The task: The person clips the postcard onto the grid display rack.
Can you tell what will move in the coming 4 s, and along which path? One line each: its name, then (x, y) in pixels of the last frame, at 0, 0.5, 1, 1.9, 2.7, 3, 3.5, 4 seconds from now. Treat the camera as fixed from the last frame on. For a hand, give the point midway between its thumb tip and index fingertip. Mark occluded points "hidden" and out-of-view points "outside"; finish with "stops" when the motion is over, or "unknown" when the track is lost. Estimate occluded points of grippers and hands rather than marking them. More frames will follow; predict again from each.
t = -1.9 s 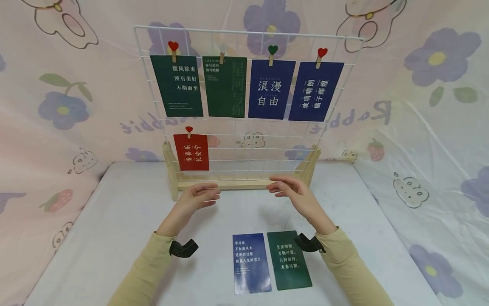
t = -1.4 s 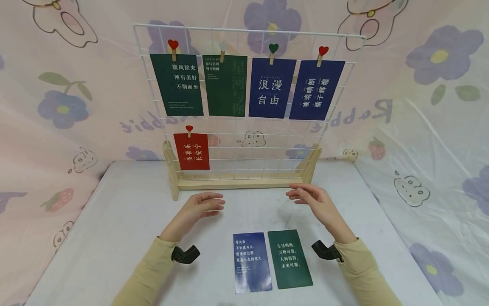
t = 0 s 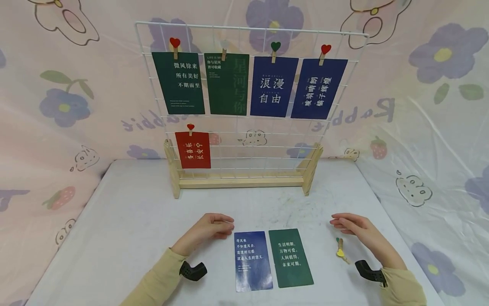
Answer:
blue postcard with small white text: (253, 260) (253, 260) (253, 260) (253, 259) (251, 256) (249, 252) stops
left hand: (234, 226) (235, 228) (236, 237) (237, 239) (234, 235) (232, 231) stops
right hand: (339, 219) (345, 223) (347, 226) (347, 228) (344, 238) (342, 239) (338, 240) (336, 236)

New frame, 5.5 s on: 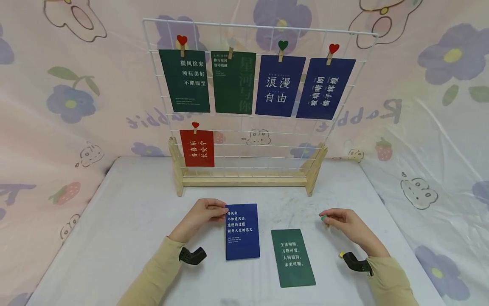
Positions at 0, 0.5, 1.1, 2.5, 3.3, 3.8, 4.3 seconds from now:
blue postcard with small white text: (242, 231) (241, 219) (242, 212) (240, 182) (244, 164) (245, 157) (247, 153)
wooden clip with teal heart: (325, 221) (307, 209) (287, 202) (259, 168) (255, 151) (257, 141) (256, 136)
left hand: (229, 211) (226, 200) (227, 194) (227, 167) (230, 149) (231, 142) (234, 137)
right hand: (325, 219) (310, 207) (292, 199) (264, 164) (261, 146) (263, 136) (262, 131)

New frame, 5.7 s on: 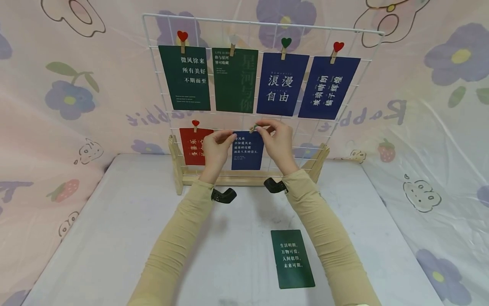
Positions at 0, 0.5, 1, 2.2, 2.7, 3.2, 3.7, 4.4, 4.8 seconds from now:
left hand: (235, 132) (236, 131) (235, 131) (231, 138) (246, 169) (256, 195) (268, 215) (273, 227) (274, 230)
right hand: (258, 124) (254, 124) (251, 124) (262, 127) (264, 156) (277, 175) (304, 190) (339, 224) (350, 237)

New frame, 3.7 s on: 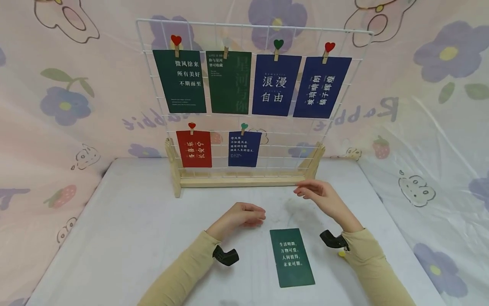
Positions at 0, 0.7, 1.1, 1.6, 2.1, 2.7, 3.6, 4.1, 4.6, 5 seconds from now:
green postcard with four lines of white text: (292, 257) (292, 257) (292, 257) (292, 256) (292, 257) (291, 255) (286, 244) (279, 230) (272, 219) (270, 213)
wooden clip with yellow heart: (342, 253) (342, 253) (342, 253) (342, 253) (342, 255) (342, 254) (343, 254) (334, 236) (321, 213) (313, 203)
left hand: (266, 215) (271, 227) (272, 229) (273, 232) (274, 235) (273, 234) (270, 223) (263, 211) (254, 202) (251, 196)
right hand: (300, 188) (336, 221) (348, 234) (349, 249) (347, 254) (345, 254) (345, 251) (337, 234) (324, 210) (315, 201)

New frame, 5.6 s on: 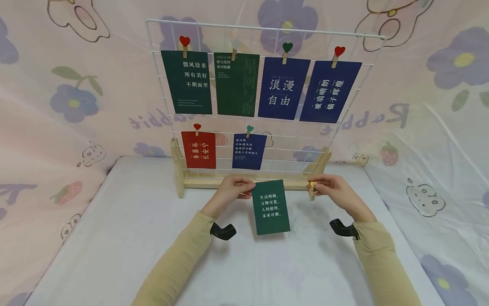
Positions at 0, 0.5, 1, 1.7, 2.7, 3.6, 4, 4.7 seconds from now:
green postcard with four lines of white text: (270, 207) (272, 198) (276, 186) (278, 171) (284, 156) stops
wooden clip with yellow heart: (313, 187) (304, 176) (300, 166) (299, 147) (301, 137) (297, 135) (293, 135) (289, 135)
left hand: (257, 186) (261, 176) (265, 165) (270, 152) (276, 140) (280, 138) stops
right hand: (314, 184) (305, 174) (303, 164) (304, 143) (308, 132) (304, 131) (299, 132) (294, 131)

